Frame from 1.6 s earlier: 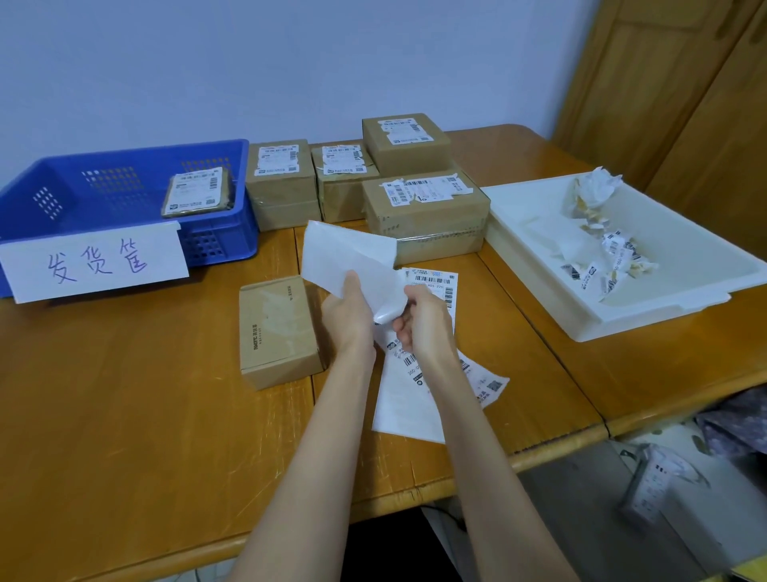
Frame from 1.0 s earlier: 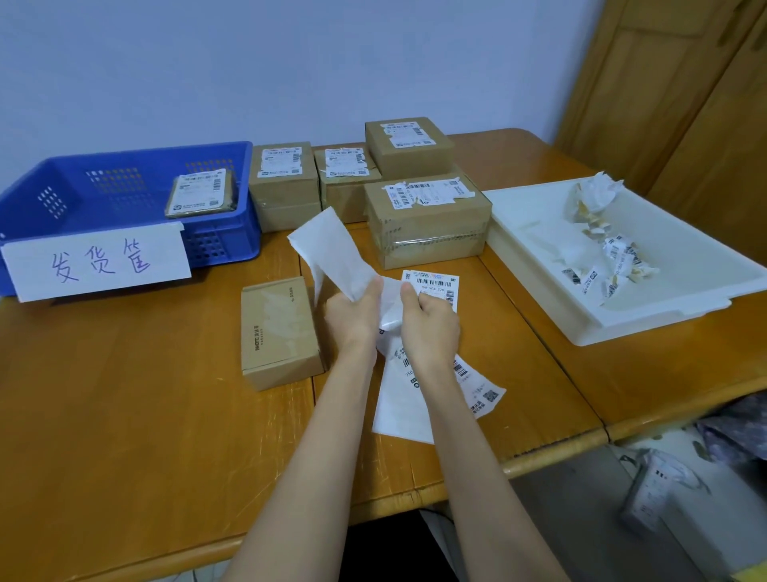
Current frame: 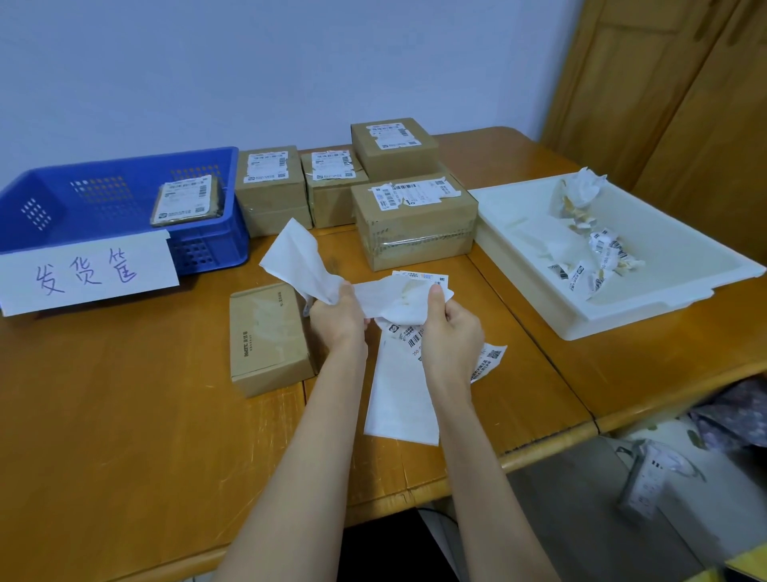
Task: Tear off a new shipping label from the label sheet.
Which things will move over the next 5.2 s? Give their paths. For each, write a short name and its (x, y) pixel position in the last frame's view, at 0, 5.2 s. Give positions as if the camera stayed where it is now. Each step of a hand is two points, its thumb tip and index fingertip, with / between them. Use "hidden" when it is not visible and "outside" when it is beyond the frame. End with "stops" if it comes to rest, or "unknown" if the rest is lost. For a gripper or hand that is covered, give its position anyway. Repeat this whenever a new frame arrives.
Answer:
new printed shipping label: (415, 336) (467, 333)
white label backing sheet: (321, 274) (320, 292)
left hand: (342, 281)/(338, 288) (326, 290)/(327, 295)
right hand: (437, 284)/(436, 330) (531, 315)/(520, 324)

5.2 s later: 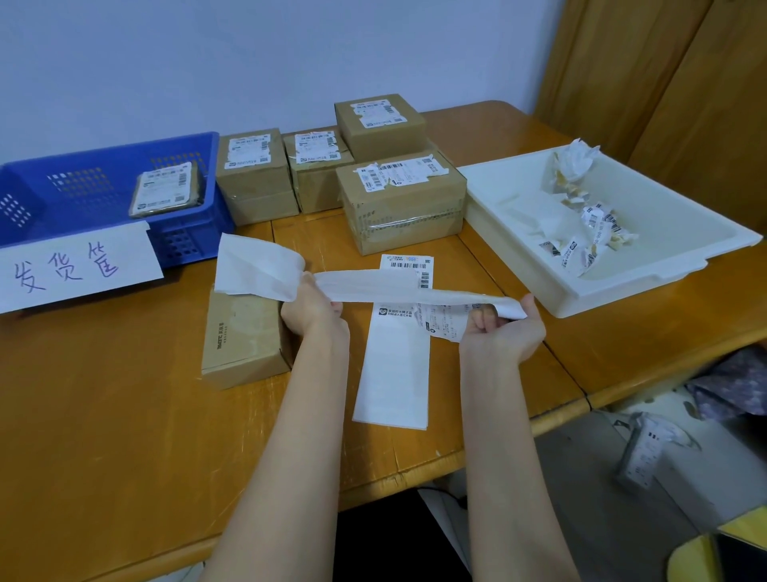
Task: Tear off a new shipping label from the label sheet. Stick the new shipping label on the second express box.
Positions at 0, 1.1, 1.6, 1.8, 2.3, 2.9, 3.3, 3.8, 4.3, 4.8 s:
new printed shipping label: (458, 314) (443, 276) (444, 261) (444, 256) (377, 215) (228, 249) (215, 288) (215, 300) (219, 309) (221, 314)
white label backing sheet: (306, 278) (353, 272) (373, 290) stops
left hand: (313, 276)/(314, 282) (360, 260)/(312, 246) (453, 272)/(442, 255) (434, 257)/(430, 248) (352, 228)/(355, 227) (195, 259)/(203, 259) (183, 288)/(193, 290) (188, 301)/(192, 301) (193, 309)/(192, 304) (199, 310)/(184, 312)
right hand: (523, 294)/(511, 304) (476, 234)/(463, 254) (469, 231)/(445, 241) unknown

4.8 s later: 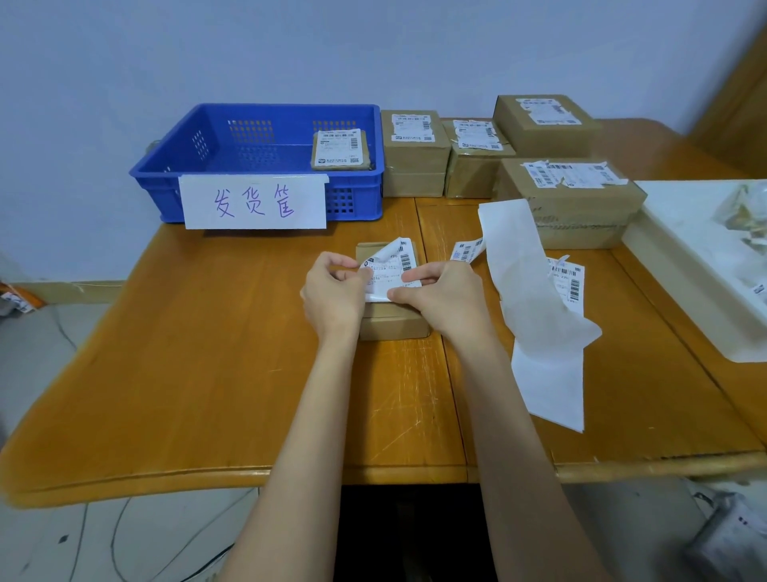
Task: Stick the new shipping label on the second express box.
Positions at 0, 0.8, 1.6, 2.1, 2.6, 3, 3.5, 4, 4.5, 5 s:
left hand: (366, 265)/(355, 263) (368, 275)/(355, 235) (371, 275)/(381, 240) (368, 270)/(373, 236) (391, 282)/(386, 250) (413, 308)/(379, 251) (393, 313)/(378, 255) (392, 311)/(377, 254) (383, 292)/(376, 255) (388, 256)/(383, 238)
right hand: (390, 284)/(402, 271) (402, 265)/(383, 261) (382, 252)/(389, 237) (413, 263)/(407, 246) (406, 292)/(403, 254) (404, 306)/(402, 259) (397, 317)/(394, 263) (376, 263)/(389, 235) (382, 269)/(412, 227) (378, 267)/(401, 232)

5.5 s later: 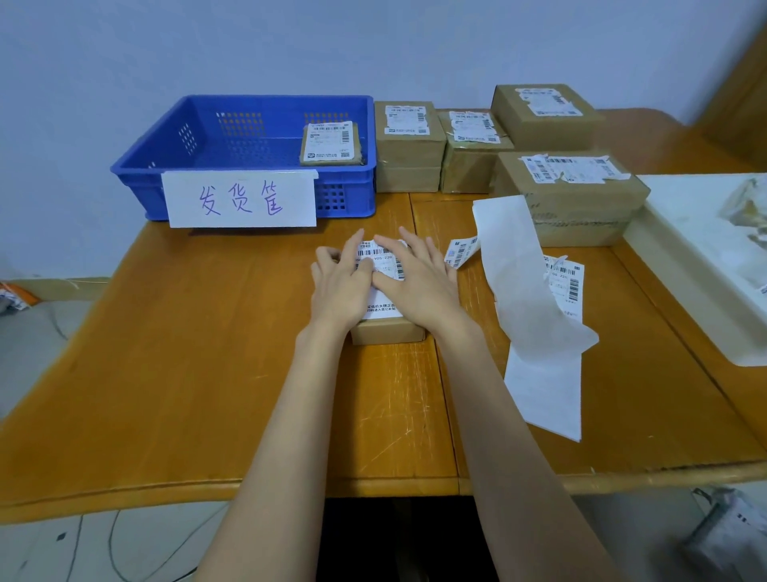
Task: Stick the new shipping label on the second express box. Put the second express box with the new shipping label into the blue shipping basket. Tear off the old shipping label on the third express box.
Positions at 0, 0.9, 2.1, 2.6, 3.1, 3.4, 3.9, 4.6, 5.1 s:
new printed shipping label: (381, 280) (381, 279) (378, 283) (378, 265) (326, 147) (324, 95) (329, 110) stops
small cardboard box: (386, 296) (385, 295) (382, 299) (380, 281) (326, 164) (325, 109) (330, 123) stops
left hand: (362, 252)/(360, 226) (350, 248)/(345, 223) (365, 281)/(336, 268) (368, 277)/(347, 270) (315, 161)/(302, 183) (317, 112)/(313, 145) (317, 116)/(296, 138) (541, 168)/(497, 197) (540, 168)/(513, 188)
right hand: (369, 266)/(377, 229) (404, 251)/(415, 228) (388, 306)/(385, 269) (376, 284)/(406, 280) (326, 156)/(361, 164) (327, 105)/(358, 117) (330, 107)/(354, 143) (604, 173)/(643, 209) (601, 171)/(633, 198)

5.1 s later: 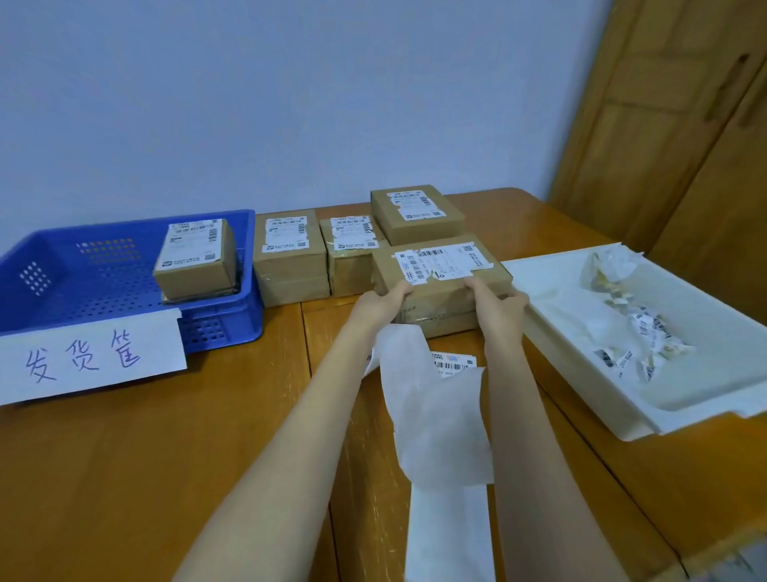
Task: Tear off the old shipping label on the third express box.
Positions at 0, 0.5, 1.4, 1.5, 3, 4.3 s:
large taped cardboard box with torn label: (441, 283) (372, 253) (225, 446) (224, 446) (284, 480) (282, 481)
left hand: (410, 278)/(394, 293) (317, 246)/(302, 263) (127, 483)/(152, 494) (128, 483)/(149, 494) (203, 396)/(215, 413) (202, 395)/(214, 411)
right hand: (465, 273)/(502, 287) (397, 246)/(447, 251) (231, 451)/(301, 413) (231, 449)/(300, 413) (201, 409)/(191, 417) (206, 405)/(199, 413)

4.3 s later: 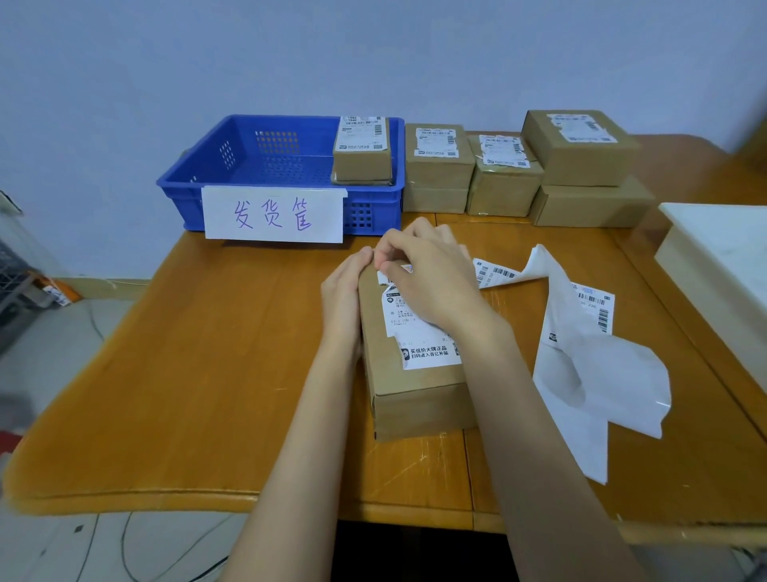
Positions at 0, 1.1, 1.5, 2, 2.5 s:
right hand: (380, 258)/(374, 263) (403, 267)/(386, 234) (390, 266)/(389, 268) (413, 258)/(397, 252) (405, 265)/(399, 269)

